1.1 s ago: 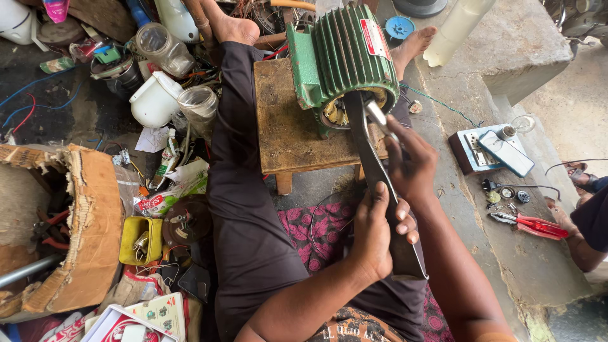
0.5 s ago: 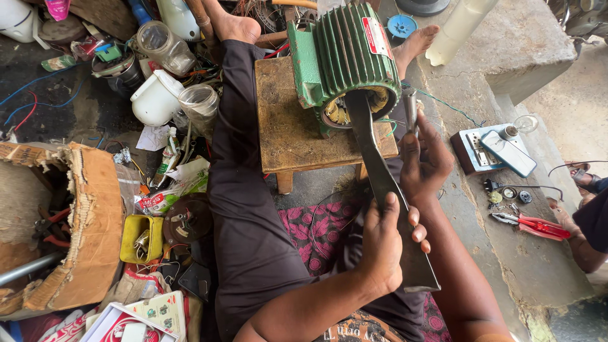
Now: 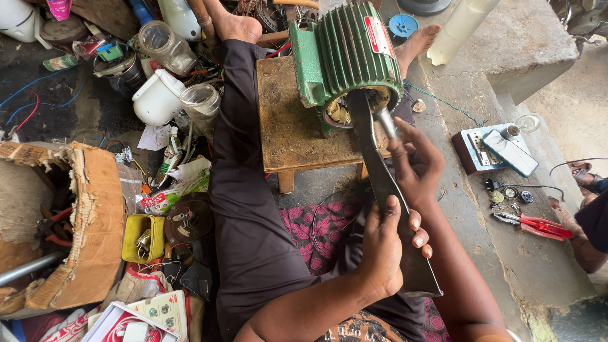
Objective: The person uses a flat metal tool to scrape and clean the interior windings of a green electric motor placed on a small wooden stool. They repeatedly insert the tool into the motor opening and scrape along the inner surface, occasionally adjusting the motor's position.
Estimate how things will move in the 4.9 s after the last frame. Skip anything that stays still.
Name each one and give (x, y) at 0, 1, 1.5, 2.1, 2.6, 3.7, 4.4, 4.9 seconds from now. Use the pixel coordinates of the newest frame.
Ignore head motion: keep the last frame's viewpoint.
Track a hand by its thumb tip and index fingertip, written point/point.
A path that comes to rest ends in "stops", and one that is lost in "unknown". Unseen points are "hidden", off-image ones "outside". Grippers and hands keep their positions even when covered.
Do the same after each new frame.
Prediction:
shiny metal rod: (395, 139) (404, 127) (414, 120) (383, 127) stops
left hand: (391, 196)/(400, 204) (382, 179)/(394, 192) (383, 180)/(391, 195) (385, 184)/(396, 195) (385, 182)/(395, 197) (393, 181)/(403, 193) (392, 179)/(403, 193) (386, 177)/(397, 192)
right hand: (390, 142)/(397, 122) (401, 135)/(403, 107) (413, 131)/(422, 116) (387, 137)/(388, 116) stops

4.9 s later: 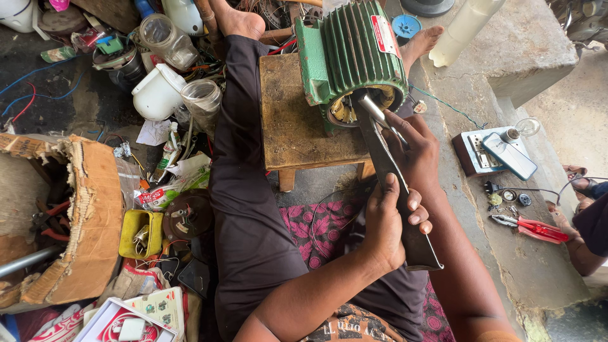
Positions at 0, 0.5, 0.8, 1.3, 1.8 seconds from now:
shiny metal rod: (385, 122) (401, 119) (402, 121) (387, 125) (386, 128)
right hand: (388, 134)/(390, 113) (401, 130)/(405, 112) (405, 134)/(409, 114) (394, 139)/(391, 118) (390, 138)/(391, 119)

